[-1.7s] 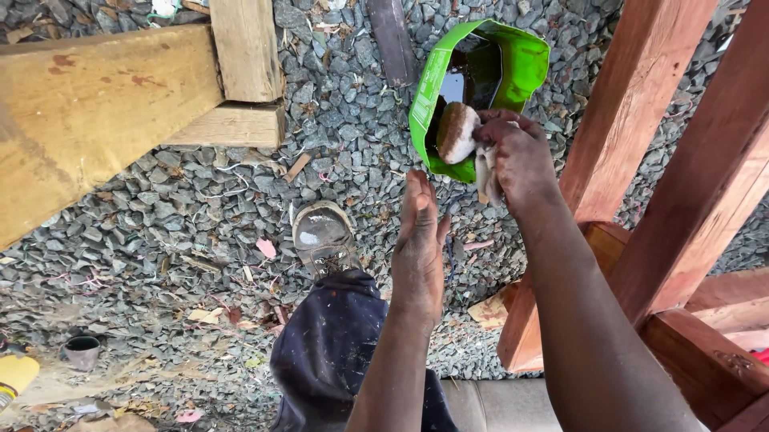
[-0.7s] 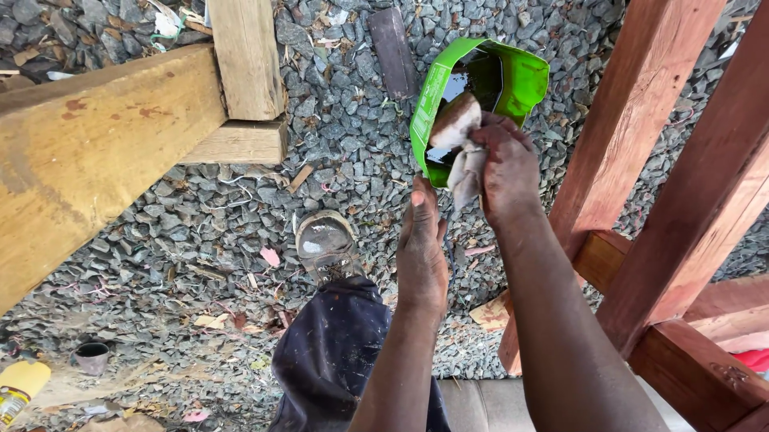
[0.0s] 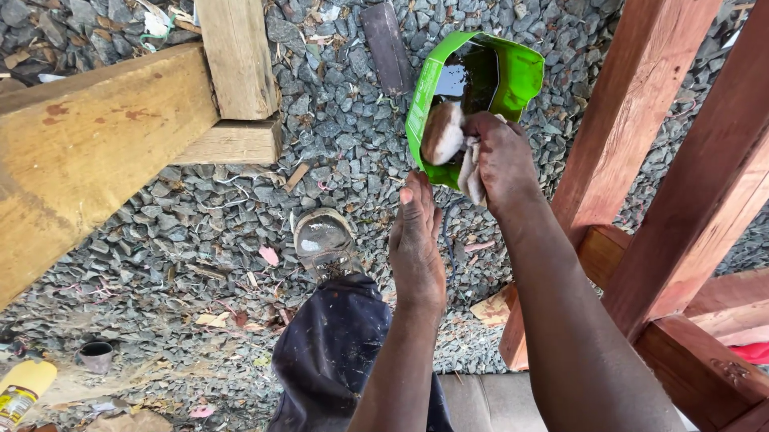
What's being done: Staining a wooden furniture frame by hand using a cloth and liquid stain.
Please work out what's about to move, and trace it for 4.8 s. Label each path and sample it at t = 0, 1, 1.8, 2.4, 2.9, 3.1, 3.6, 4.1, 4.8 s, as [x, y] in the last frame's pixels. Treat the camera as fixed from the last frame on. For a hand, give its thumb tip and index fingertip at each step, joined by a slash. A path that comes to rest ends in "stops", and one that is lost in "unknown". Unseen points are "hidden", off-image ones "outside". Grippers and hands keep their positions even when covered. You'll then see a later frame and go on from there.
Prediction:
stain-soaked cloth pad: [451, 138] [467, 165] [504, 291] outside outside outside outside outside [717, 337]
left hand: [405, 191]/[413, 172] [389, 204]/[414, 183] [408, 222]/[425, 200] [529, 403]/[533, 410] outside outside outside outside outside
right hand: [483, 138]/[468, 136] [487, 167]/[471, 154] [501, 263]/[493, 256] outside/[564, 427] outside outside outside outside [734, 349]/[686, 327]

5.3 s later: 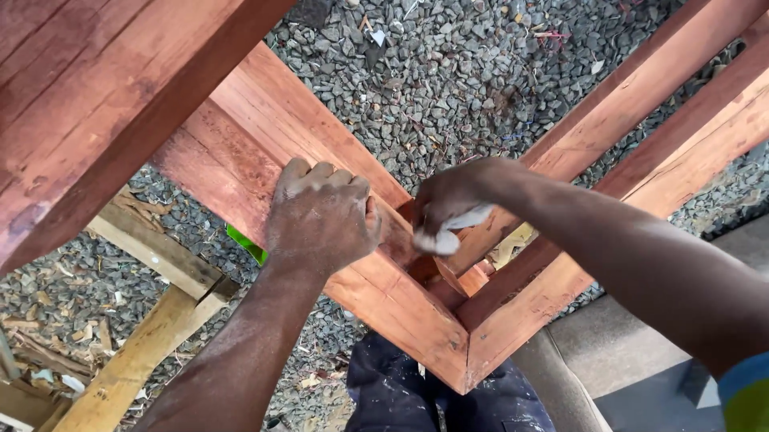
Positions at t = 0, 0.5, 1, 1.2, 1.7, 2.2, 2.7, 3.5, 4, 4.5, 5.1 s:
stain-soaked cloth pad: [442, 235] [460, 272] [417, 262] [423, 261] [413, 268] [467, 277] [459, 270] [448, 254] [458, 268] [454, 262] [423, 259]
right hand: [429, 233]/[420, 231] [471, 278]/[462, 271] [393, 258]/[396, 252] [409, 268]/[412, 260] [415, 264]/[410, 261] [476, 276]/[465, 266] [461, 269]/[455, 261] [444, 221]/[439, 234] [440, 267]/[458, 270] [451, 254]/[442, 259] [413, 261]/[411, 248]

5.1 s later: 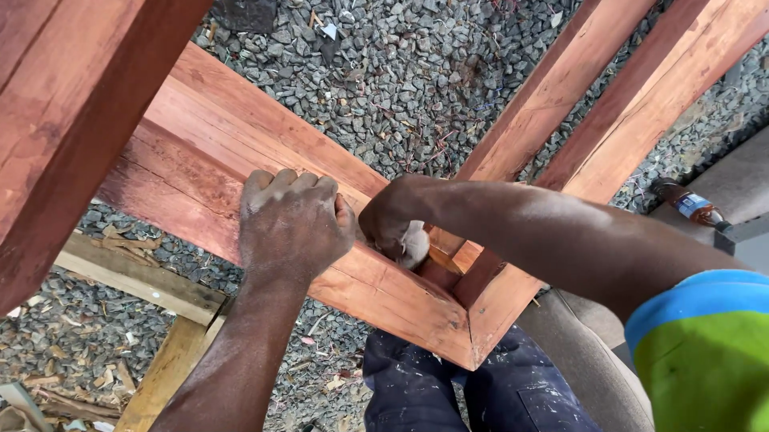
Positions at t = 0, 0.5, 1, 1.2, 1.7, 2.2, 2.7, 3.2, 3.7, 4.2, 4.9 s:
stain-soaked cloth pad: [412, 245] [420, 250] [413, 253] [439, 241] [439, 235] outside [385, 337] [381, 305] [371, 302] [361, 299] [437, 284]
left hand: [336, 198]/[325, 201] [333, 192]/[328, 202] [332, 199]/[326, 202] [334, 201]/[325, 204] [334, 210]/[327, 206] [238, 369]/[264, 339] [400, 336]/[408, 338] [413, 339]/[420, 341] [399, 342]/[405, 343] [395, 337]/[401, 336] [392, 340]/[399, 339]
right hand: [402, 249]/[398, 237] [403, 264]/[391, 254] [393, 270]/[384, 257] [420, 270]/[408, 244] [411, 246]/[409, 224] [467, 418]/[451, 394] [385, 344]/[391, 332] [379, 309]/[375, 294] [427, 306]/[437, 296] [346, 291]/[367, 295] [447, 306]/[447, 301]

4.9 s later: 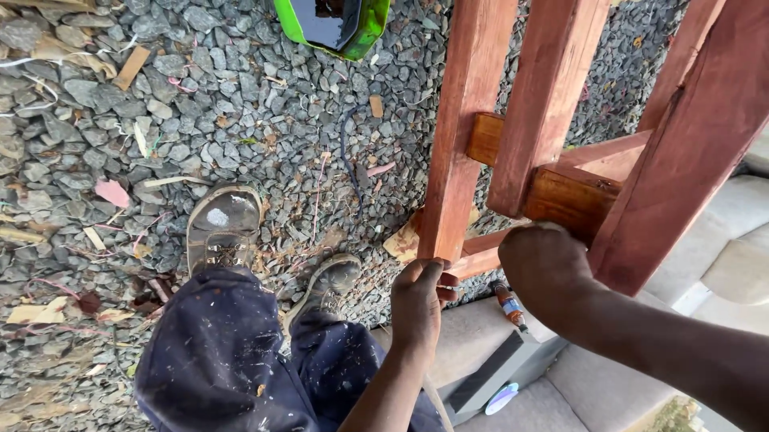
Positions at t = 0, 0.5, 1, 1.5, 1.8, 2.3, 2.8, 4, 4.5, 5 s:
stain-soaked cloth pad: [548, 228] [533, 247] [518, 265] [504, 283] [544, 247] [544, 257] [494, 237] outside outside outside
left hand: [440, 263]/[453, 266] [447, 265]/[456, 270] [439, 258]/[451, 262] [427, 240]/[436, 241] [442, 256]/[455, 258] [433, 250]/[444, 253] [380, 203]/[387, 199] [320, 128]/[322, 113] [323, 129]/[324, 112] [331, 97]/[301, 70]
right hand: [537, 259]/[529, 255] [562, 155]/[577, 161] [535, 235]/[531, 241] [516, 293]/[515, 274] [549, 244]/[534, 252] [571, 263]/[551, 288] [517, 244]/[505, 228] outside outside outside

